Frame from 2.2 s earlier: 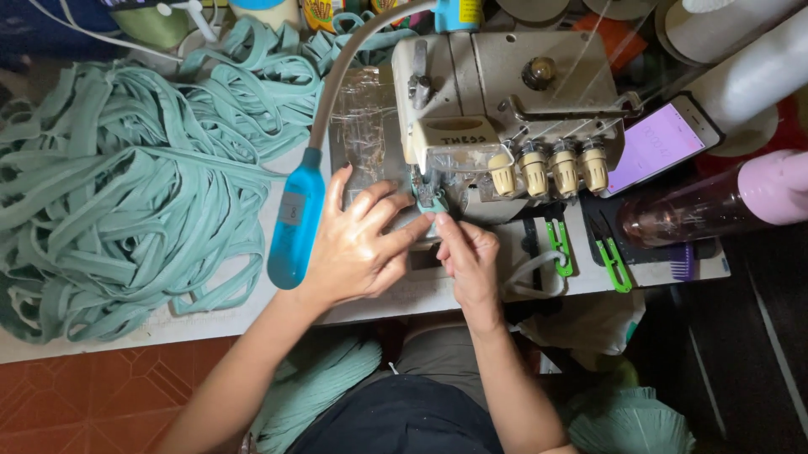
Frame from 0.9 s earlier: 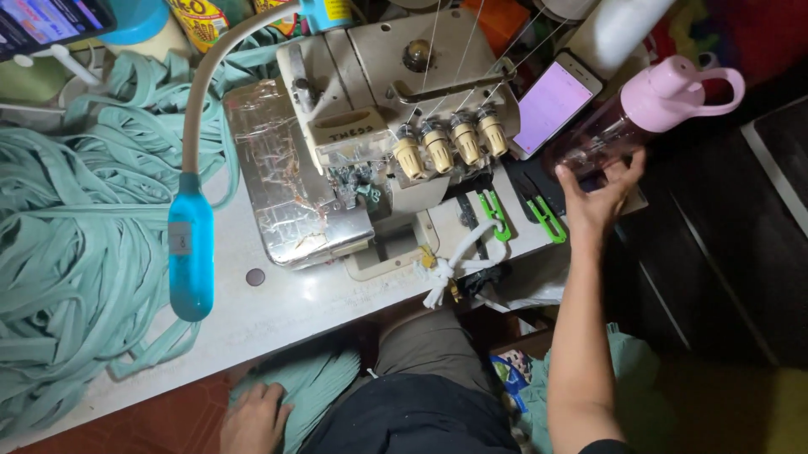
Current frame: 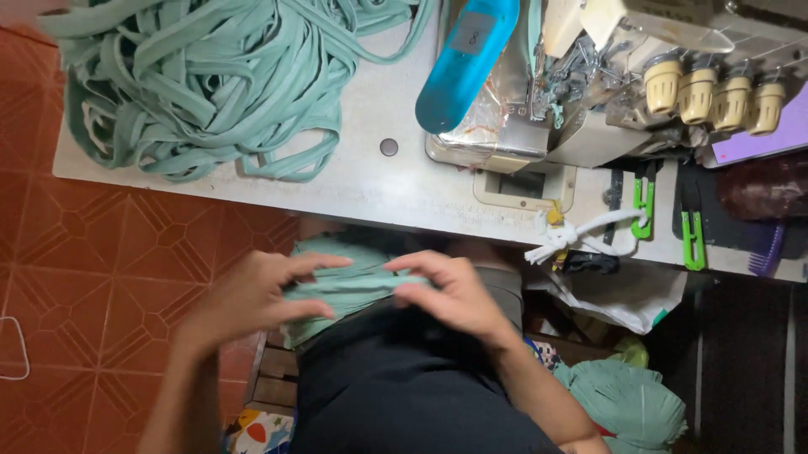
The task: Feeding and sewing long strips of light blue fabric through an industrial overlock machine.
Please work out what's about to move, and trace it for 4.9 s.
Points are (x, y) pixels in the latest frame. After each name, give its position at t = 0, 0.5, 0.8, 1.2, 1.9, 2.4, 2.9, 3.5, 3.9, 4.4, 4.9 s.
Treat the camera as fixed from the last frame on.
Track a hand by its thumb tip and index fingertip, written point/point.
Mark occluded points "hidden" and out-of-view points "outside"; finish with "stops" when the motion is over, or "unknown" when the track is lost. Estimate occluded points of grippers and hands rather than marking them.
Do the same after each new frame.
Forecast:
light blue fabric strip: (360, 285) (413, 218) (461, 210) (531, 194) (520, 194) (538, 203) (537, 204) (517, 219) (498, 220) (515, 212) (522, 210)
left hand: (336, 311)/(350, 267) (329, 165)/(325, 195) (398, 117)/(411, 102) (570, 177)/(591, 145) (494, 81)/(502, 77) (462, 119)/(482, 118) (481, 105)/(508, 103) (476, 96)/(476, 117) (477, 179)/(531, 132) (512, 161)/(552, 110) (475, 177)/(538, 141)
right hand: (396, 290)/(388, 268) (514, 261)/(503, 260) (496, 297)/(487, 275) (485, 227)/(510, 172) (529, 261)/(544, 213) (551, 268)/(574, 261) (576, 276)/(574, 277) (530, 284)/(533, 258) (474, 291)/(481, 297) (485, 287)/(478, 298) (502, 285)/(491, 298)

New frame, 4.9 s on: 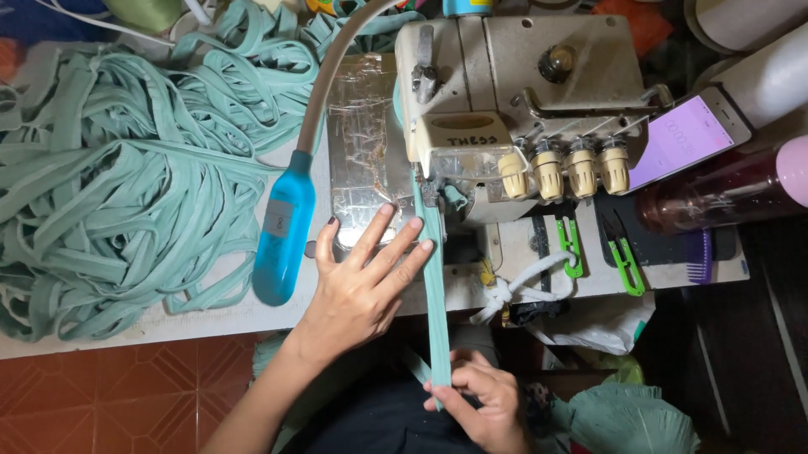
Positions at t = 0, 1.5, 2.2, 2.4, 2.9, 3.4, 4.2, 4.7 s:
light blue fabric strip: (437, 303) (429, 291) (430, 319) (428, 312) (447, 359) (438, 332) (437, 273) (434, 244)
left hand: (387, 279)/(428, 243) (386, 352)/(402, 330) (423, 427)/(422, 392) (420, 427)/(409, 373) (382, 340)/(398, 318) (394, 268)/(432, 255) (403, 266)/(430, 243) (406, 258)/(433, 234)
right hand: (437, 382)/(430, 396) (423, 359)/(430, 350) (423, 442)/outside (421, 442)/(443, 427) outside outside/(428, 453) (435, 310)/(423, 316) (434, 251)/(414, 263)

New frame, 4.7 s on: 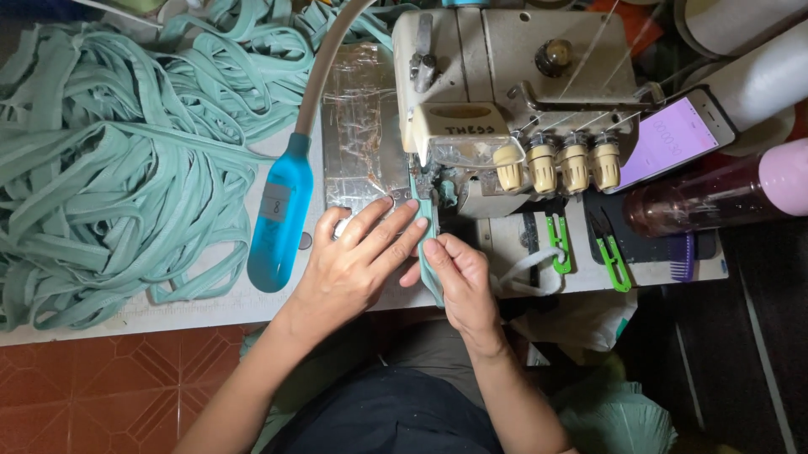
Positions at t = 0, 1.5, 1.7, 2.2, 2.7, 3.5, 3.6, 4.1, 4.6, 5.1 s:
light blue fabric strip: (428, 233) (430, 309) (427, 302) (430, 328) (429, 326) (421, 277) (421, 266) (419, 230) (420, 204) (388, 87)
left hand: (401, 246)/(428, 222) (422, 416)/(435, 416) (415, 413)/(421, 423) (375, 404)/(388, 376) (382, 243)/(418, 229) (383, 250)/(425, 233) (383, 250)/(427, 232) (395, 256)/(420, 235) (385, 235)/(412, 220) (414, 242)/(439, 197)
right hand: (428, 241)/(408, 253) (426, 424)/(431, 440) (425, 421)/(443, 386) outside/(424, 448) outside (420, 348)/(415, 355) (420, 334)/(415, 344) (419, 272)/(411, 275) (430, 216)/(426, 256) (442, 227)/(436, 269)

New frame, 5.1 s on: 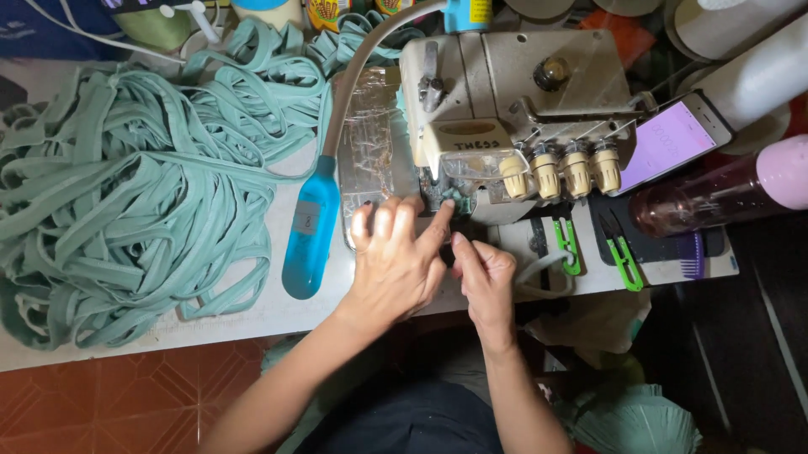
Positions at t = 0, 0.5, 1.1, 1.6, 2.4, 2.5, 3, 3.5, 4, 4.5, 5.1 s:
light blue fabric strip: (401, 107) (397, 82) (220, 167) (258, 169) stops
light blue fabric strip: hidden hidden hidden hidden hidden hidden (289, 427) (344, 356) (440, 276) (461, 276) (452, 280)
left hand: (431, 249)/(452, 205) (404, 108)/(392, 39) (79, 172)/(78, 139) (268, 364)/(268, 351) (294, 399)/(286, 399) (293, 400)/(283, 399) (265, 447)/(256, 418) (263, 335)/(255, 323) (423, 213)/(392, 223) (387, 260)/(390, 225) (371, 216)/(381, 224)
right hand: (456, 234)/(452, 274) (452, 293)/(452, 289) (475, 248)/(482, 235) (412, 339)/(411, 336) (335, 385)/(334, 378) (334, 384)/(332, 375) (324, 415)/(328, 407) (421, 391)/(434, 381) (443, 327)/(434, 314) (509, 337)/(505, 318) (518, 337)/(522, 338)

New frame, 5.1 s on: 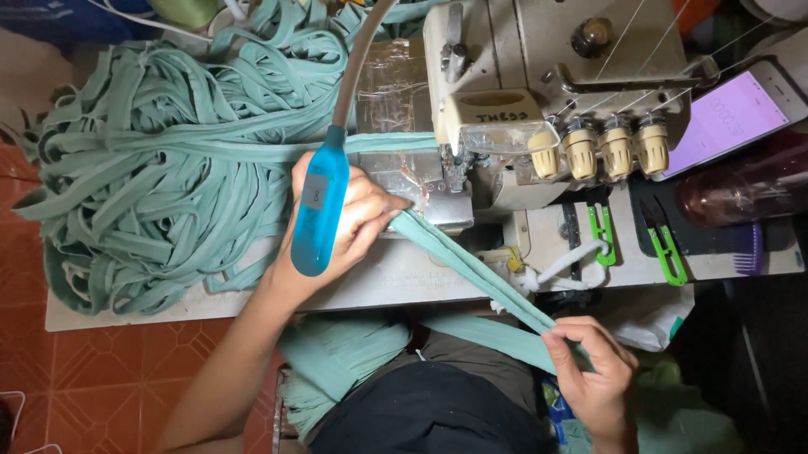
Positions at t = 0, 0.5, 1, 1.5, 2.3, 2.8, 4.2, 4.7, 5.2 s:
light blue fabric strip: (477, 271) (473, 286) (458, 284) (464, 287) (466, 234) (469, 234) (455, 301) (466, 336) (460, 292)
left hand: (394, 202)/(404, 210) (390, 235)/(408, 216) (415, 247)/(461, 205) (432, 244)/(453, 189) (431, 249)/(460, 204) (430, 275)/(460, 226) (453, 434)/(434, 367) (412, 245)/(449, 232) (417, 238)/(461, 225)
right hand: (546, 334)/(551, 335) (519, 343)/(520, 332) (453, 364)/(468, 370) (456, 374)/(455, 376) (460, 274)/(469, 290) (466, 270)/(472, 257) (453, 432)/(444, 419) outside (459, 379)/(453, 393)

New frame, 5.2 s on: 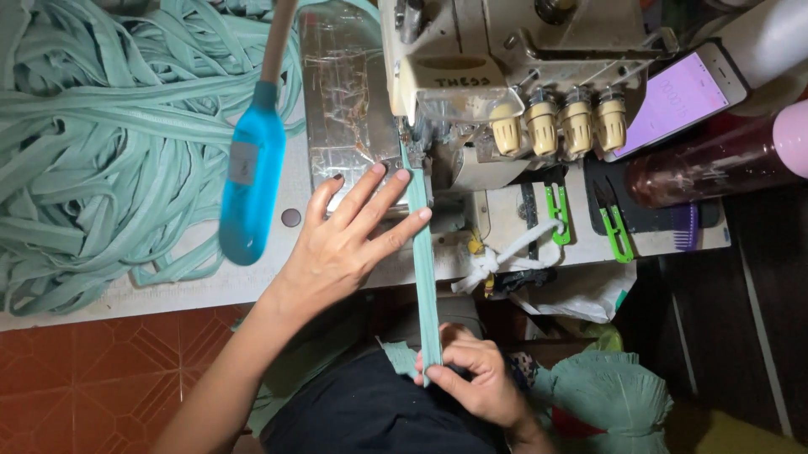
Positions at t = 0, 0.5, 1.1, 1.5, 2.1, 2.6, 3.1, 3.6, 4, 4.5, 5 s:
light blue fabric strip: (425, 277) (427, 230) (421, 193) (425, 261) (424, 298) (431, 336) (434, 332) (434, 282) (431, 236) (422, 179) (374, 11)
left hand: (379, 221)/(426, 208) (393, 228)/(431, 206) (406, 224)/(428, 193) (387, 329)/(398, 303) (413, 394)/(414, 356) (396, 396)/(397, 340) (374, 234)/(412, 215) (383, 241)/(424, 230) (392, 238)/(424, 224) (382, 226)/(416, 205) (385, 237)/(423, 205)
right hand: (425, 365)/(418, 380) (424, 282)/(405, 289) (422, 223)/(401, 231) (425, 344)/(429, 340) (412, 403)/(421, 402) (417, 431)/(420, 426) (425, 412)/(453, 431) (425, 334)/(425, 350) (421, 264)/(419, 283) (424, 189)/(426, 231) (453, 222)/(449, 264)

